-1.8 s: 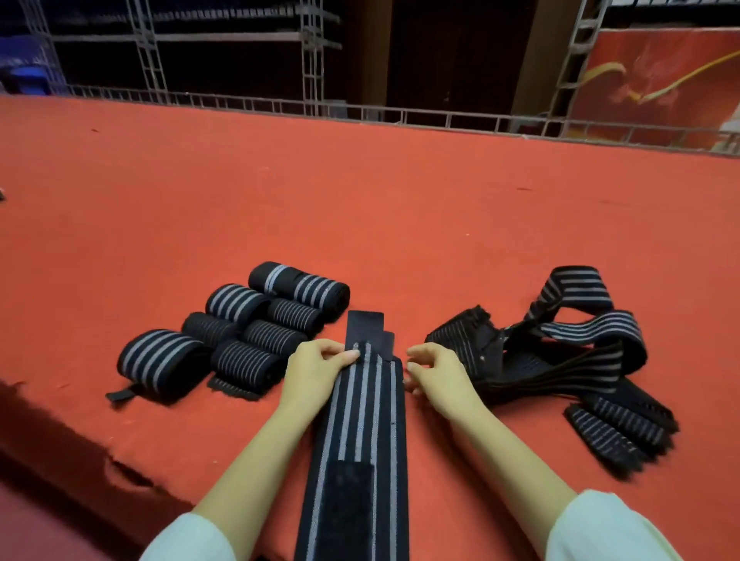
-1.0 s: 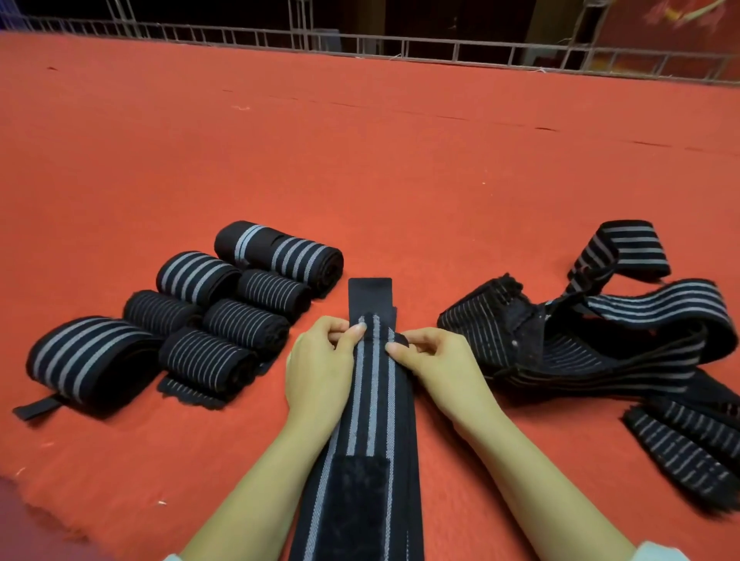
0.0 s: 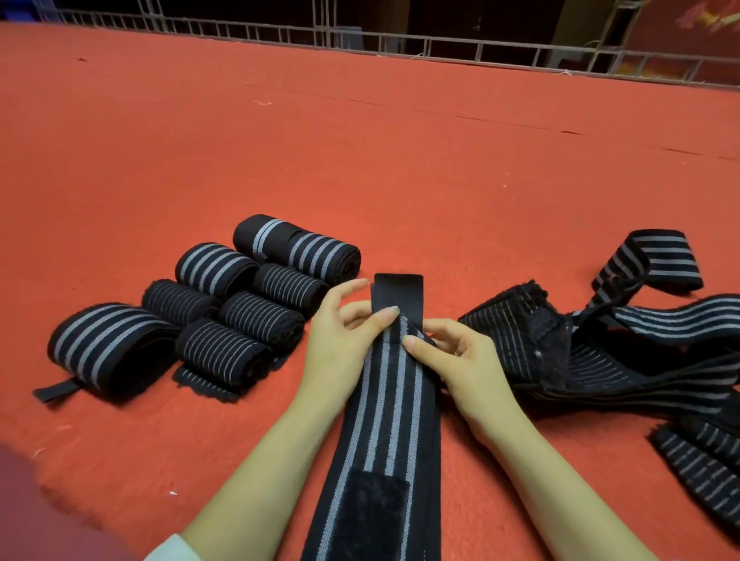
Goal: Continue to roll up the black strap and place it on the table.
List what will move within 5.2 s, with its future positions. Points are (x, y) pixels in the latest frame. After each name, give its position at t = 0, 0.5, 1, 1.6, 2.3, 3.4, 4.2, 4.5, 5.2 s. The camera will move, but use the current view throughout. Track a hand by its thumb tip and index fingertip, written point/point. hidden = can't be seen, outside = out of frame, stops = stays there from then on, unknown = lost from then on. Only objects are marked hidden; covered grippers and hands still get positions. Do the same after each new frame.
black wrap with grey stripes: (385, 443) (395, 436) (392, 434) (397, 435) (393, 423) (409, 396) (402, 376) (408, 371) (411, 357)
left hand: (393, 309)/(373, 281) (427, 303)/(419, 299) (415, 294)/(407, 292) (430, 322)/(434, 311) (414, 313)/(416, 290) (421, 332)/(427, 315) (426, 316)/(420, 303) (422, 326)/(424, 304) (421, 326)/(428, 288)
right hand: (405, 342)/(402, 328) (413, 343)/(417, 337) (420, 329)/(414, 331) (417, 344)/(409, 324) (414, 345)/(404, 340) (429, 326)/(431, 295) (423, 328)/(430, 292) (418, 331)/(445, 281) (405, 347)/(411, 306)

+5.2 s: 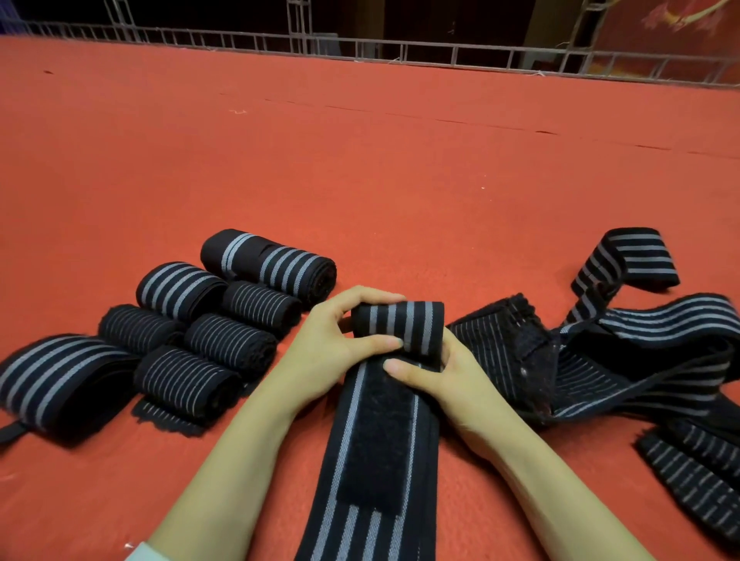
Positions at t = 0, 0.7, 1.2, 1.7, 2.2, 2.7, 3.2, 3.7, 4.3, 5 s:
black wrap with grey stripes: (388, 376) (396, 374) (398, 367) (402, 365) (401, 361) (403, 360) (405, 351) (403, 355) (407, 347) (408, 338)
left hand: (397, 343)/(403, 303) (406, 340)/(406, 305) (407, 338)/(403, 292) (395, 299)/(409, 281) (411, 331)/(415, 293) (412, 312)/(402, 299) (404, 319)/(404, 289) (406, 344)/(414, 315) (409, 339)/(394, 279) (411, 336)/(405, 289)
right hand: (381, 365)/(388, 321) (421, 315)/(410, 313) (412, 326)/(415, 298) (418, 328)/(413, 323) (414, 329)/(417, 302) (418, 335)/(426, 291) (418, 329)/(423, 306) (416, 334)/(414, 309) (404, 342)/(433, 286) (406, 340)/(419, 309)

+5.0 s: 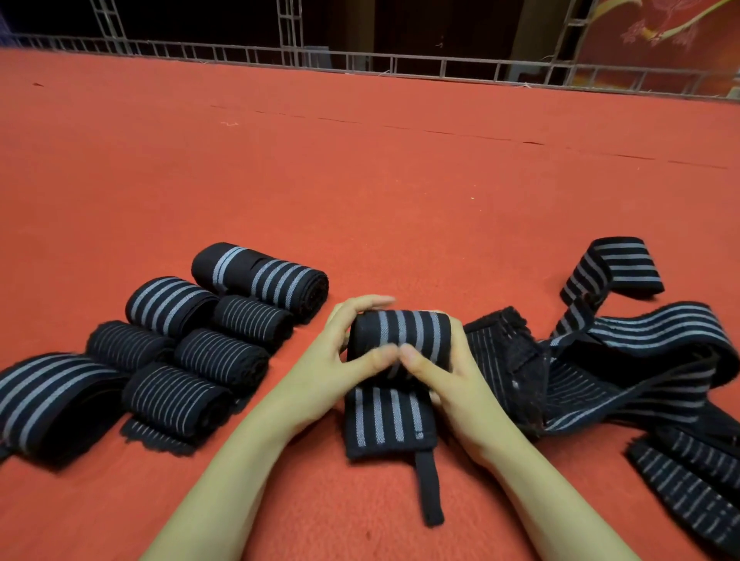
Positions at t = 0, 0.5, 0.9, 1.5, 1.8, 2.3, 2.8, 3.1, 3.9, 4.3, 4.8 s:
black wrap with grey stripes: (398, 353) (393, 354) (331, 402) (109, 553) (120, 534) (113, 463) (99, 466) (118, 464) stops
black wrap with grey stripes: (652, 359) (652, 359) (652, 359) (652, 359) (652, 359) (652, 359) (652, 359) (652, 359) (683, 369) (622, 351) (626, 354)
black wrap with thin pinstripes: (571, 390) (571, 390) (571, 390) (571, 390) (571, 390) (571, 390) (571, 390) (571, 390) (635, 429) (632, 408) (698, 440)
left hand: (401, 350)/(395, 303) (389, 373)/(387, 323) (324, 447)/(329, 349) outside/(108, 469) outside/(105, 474) (70, 486)/(108, 405) (53, 504)/(99, 402) (131, 487)/(198, 345) (678, 453)/(653, 377) (542, 376)/(585, 349) (584, 429)/(606, 358)
right hand: (396, 354)/(409, 322) (388, 372)/(399, 319) (318, 451)/(346, 353) outside/(132, 496) outside/(165, 473) (76, 518)/(141, 414) (71, 522)/(145, 407) (175, 466)/(237, 348) (698, 482)/(708, 409) (724, 478)/(708, 466) outside

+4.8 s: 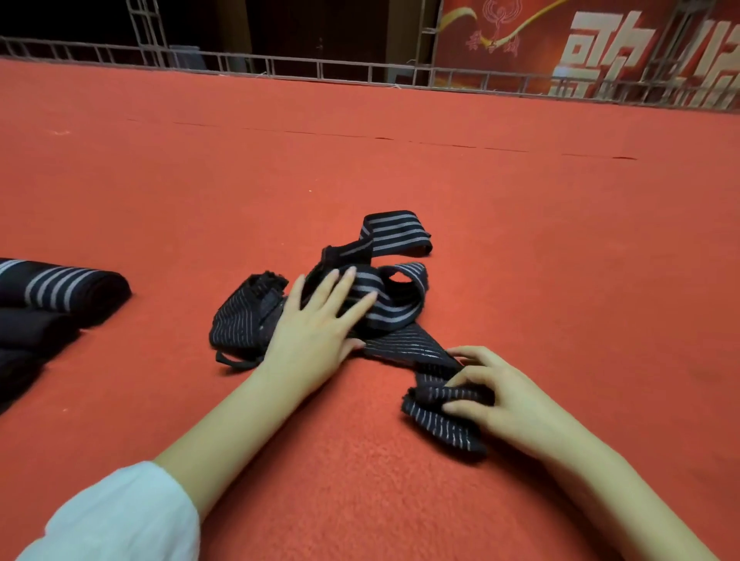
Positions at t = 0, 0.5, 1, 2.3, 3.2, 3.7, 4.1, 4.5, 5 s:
black wrap with grey stripes: (379, 297) (349, 302) (361, 317) (340, 337) (364, 282) (258, 245) (295, 173) (192, 35) hidden
left hand: (349, 360)/(359, 302) (328, 357)/(327, 355) (372, 278)/(368, 267) (364, 257)/(357, 281) (384, 149)/(399, 163) outside outside unknown
right hand: (436, 411)/(440, 401) (394, 286)/(393, 249) (429, 290)/(424, 290) (367, 296)/(368, 294) (440, 136)/(402, 143) (295, 302)/(281, 273) (344, 237)/(374, 232) (366, 26)/(390, 18) unknown

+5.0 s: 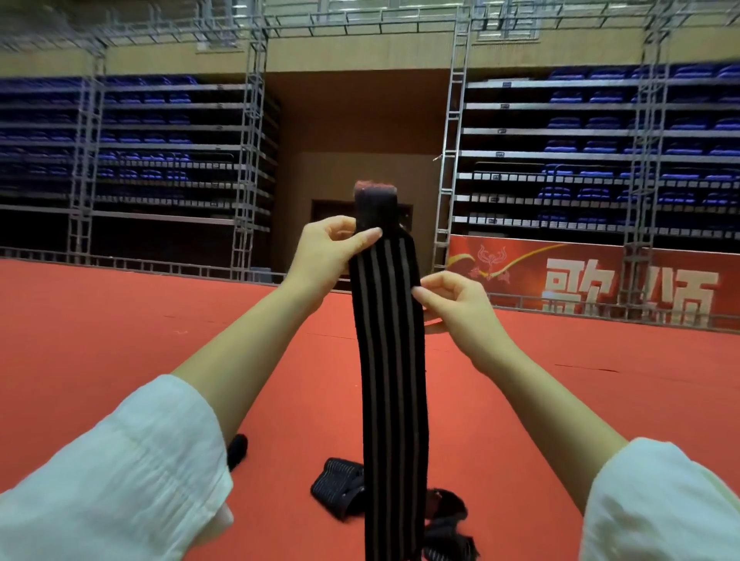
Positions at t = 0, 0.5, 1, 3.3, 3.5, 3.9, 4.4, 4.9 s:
black wrap with grey stripes: (393, 399) (267, 507) (261, 559) (266, 523) stops
black wrap with grey stripes: (411, 418) (411, 418) (411, 418) hidden (418, 444) (414, 425) (421, 363) (310, 409)
black wrap with thin pinstripes: (430, 503) (430, 503) (430, 503) (398, 487) (393, 483) (408, 496) stops
left hand: (378, 233)/(377, 235) (273, 314)/(276, 279) (263, 465)/(256, 416) (353, 448)/(352, 451) (368, 462)/(365, 460) (407, 421)/(412, 410) (414, 295)/(414, 300) (345, 232)/(342, 245)
right hand: (415, 291)/(411, 292) (302, 360)/(300, 364) (285, 509)/(287, 478) unknown

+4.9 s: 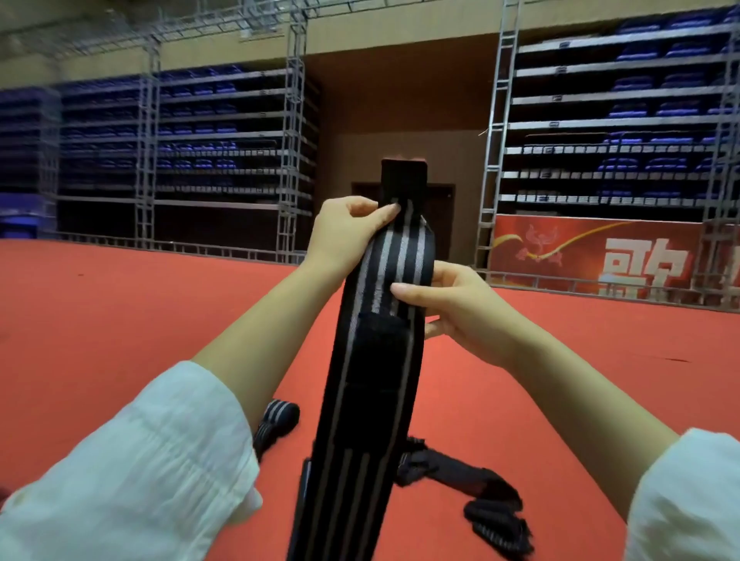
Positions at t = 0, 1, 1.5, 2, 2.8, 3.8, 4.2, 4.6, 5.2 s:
black wrap with grey stripes: (372, 376) (315, 523) (317, 510) (316, 493) (325, 482) (326, 477) (328, 480) (328, 480) (329, 471)
left hand: (399, 206)/(395, 220) (316, 456)/(308, 469) (319, 450)/(309, 460) (319, 436)/(316, 453) (335, 429)/(333, 428) (333, 413)/(338, 419) (341, 433)/(338, 414) (338, 433)/(340, 430) (333, 443)/(340, 431)
right hand: (394, 290)/(380, 276) (334, 464)/(331, 473) (335, 456)/(335, 465) (325, 459)/(332, 458) (331, 446)/(331, 446) (329, 450)/(325, 457) (333, 448)/(328, 447) (339, 438)/(334, 442) (343, 433)/(343, 431)

